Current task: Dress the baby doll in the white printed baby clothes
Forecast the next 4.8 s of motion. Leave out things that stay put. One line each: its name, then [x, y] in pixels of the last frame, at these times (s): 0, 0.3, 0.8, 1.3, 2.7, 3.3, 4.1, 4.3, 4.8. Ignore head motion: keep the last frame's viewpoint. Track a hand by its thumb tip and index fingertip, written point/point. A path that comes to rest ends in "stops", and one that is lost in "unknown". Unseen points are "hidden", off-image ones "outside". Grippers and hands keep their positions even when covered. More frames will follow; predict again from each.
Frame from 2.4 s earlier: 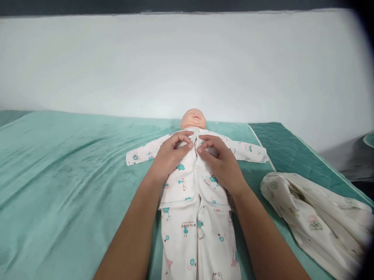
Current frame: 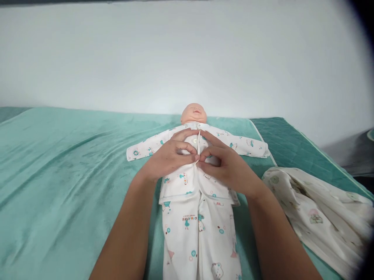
white baby shirt with teal print: [196, 170] [197, 170] [187, 170] [181, 168] [164, 168] [158, 166] [157, 165] [157, 165] [161, 166]
left hand: [200, 156]/[201, 162] [202, 156]/[203, 157] [195, 144]/[193, 146] [178, 134]/[176, 134] [168, 137]/[180, 129] [152, 144]/[163, 135] [150, 142]/[156, 135] [150, 141]/[153, 136] [147, 140]/[154, 133]
right hand: [200, 163]/[202, 167] [199, 157]/[205, 165] [239, 134]/[240, 139] [232, 141]/[231, 136] [220, 141]/[207, 128] [229, 143]/[217, 134] [157, 142]/[158, 134] [160, 146]/[163, 141] [164, 140]/[161, 137]

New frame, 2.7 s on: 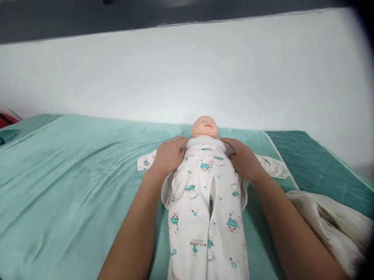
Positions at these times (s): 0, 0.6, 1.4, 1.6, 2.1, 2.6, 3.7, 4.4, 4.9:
baby doll: [205, 154] [205, 154] [205, 154] [204, 158] [210, 161] [215, 161] [202, 155] [198, 149] [195, 147]
white baby shirt with teal print: [174, 180] [167, 178] [164, 178] [164, 177] [167, 180] [171, 176] [242, 176] [245, 177] [245, 174]
left hand: [179, 150]/[191, 141] [164, 155]/[174, 146] [162, 153]/[168, 145] [162, 152]/[165, 146] [159, 151]/[166, 144] [158, 155]/[163, 144] [184, 151]/[194, 144] [231, 157]/[232, 155] [237, 157]/[236, 153]
right hand: [233, 156]/[219, 141] [243, 158]/[230, 147] [169, 153]/[169, 144] [171, 157]/[174, 152] [176, 152]/[173, 148] [183, 146]/[179, 143] [244, 154]/[237, 144] [247, 151]/[245, 150] [250, 150]/[248, 151]

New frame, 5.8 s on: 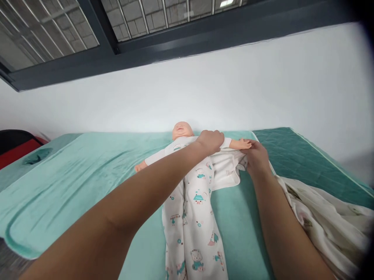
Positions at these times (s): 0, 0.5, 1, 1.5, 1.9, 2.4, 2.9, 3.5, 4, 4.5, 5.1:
baby doll: [183, 146] [190, 155] stops
white baby pants with teal print: [190, 212] [190, 212] [190, 212] [190, 206] [189, 213] [192, 225] [194, 229] [198, 226] [196, 209] [196, 217] [196, 221]
left hand: [218, 149]/[218, 140] [209, 151]/[210, 141] [178, 158]/[175, 153] [180, 162]/[174, 167] [174, 164]/[169, 168] [172, 166]/[170, 169] [168, 176]/[167, 176] [171, 184]/[171, 182] unknown
right hand: [243, 146]/[244, 141] [213, 150]/[212, 138] [196, 156]/[199, 150] [190, 166]/[199, 162] [215, 158]/[217, 169] [207, 183]/[212, 180] [204, 181]/[219, 186] [206, 181]/[210, 181] [201, 181]/[215, 183] [208, 204]/[213, 204] [208, 254]/[212, 244]

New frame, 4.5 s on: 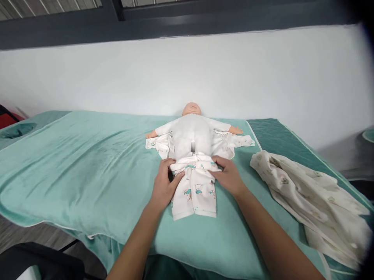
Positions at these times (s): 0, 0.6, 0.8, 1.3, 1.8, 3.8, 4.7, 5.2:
baby doll: [193, 133] [193, 133] [193, 133] [193, 133] hidden [120, 133] [117, 136] [117, 136]
white baby shirt with teal print: [222, 144] [222, 144] [222, 144] [222, 144] [222, 144] [222, 144] [226, 162] [240, 199]
white baby pants with teal print: [195, 184] [194, 187] [193, 206] [201, 206] [211, 237] [156, 188] [184, 192] [248, 263]
left hand: [182, 172]/[177, 165] [178, 186]/[177, 190] [179, 208]/[166, 219] unknown
right hand: [208, 169]/[212, 170] [207, 204]/[211, 198] [213, 224]/[222, 222] outside/[281, 232] unknown

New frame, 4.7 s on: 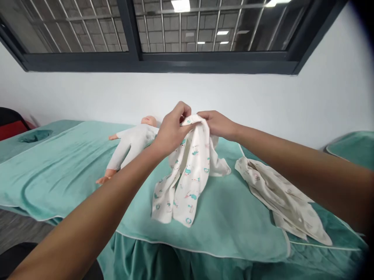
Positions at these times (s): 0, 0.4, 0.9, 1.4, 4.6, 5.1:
white baby shirt with teal print: [214, 161] [232, 190] [211, 169] [206, 158] hidden hidden
white baby pants with teal print: [186, 173] [219, 196] [204, 187] [194, 173] hidden hidden
left hand: [197, 123]/[188, 120] [229, 134]/[214, 131] [229, 159]/[220, 135] [188, 165]/[183, 144] unknown
right hand: [193, 125]/[191, 127] [231, 117]/[225, 126] [212, 150]/[206, 148] [205, 146]/[192, 142] unknown

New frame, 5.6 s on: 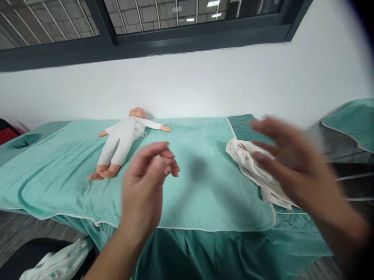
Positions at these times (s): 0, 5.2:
cream printed baby shirt: [254, 165] [196, 180]
left hand: [173, 158]/[174, 152] [174, 149]/[170, 149]
right hand: [240, 171]/[238, 157] [221, 167]/[221, 154]

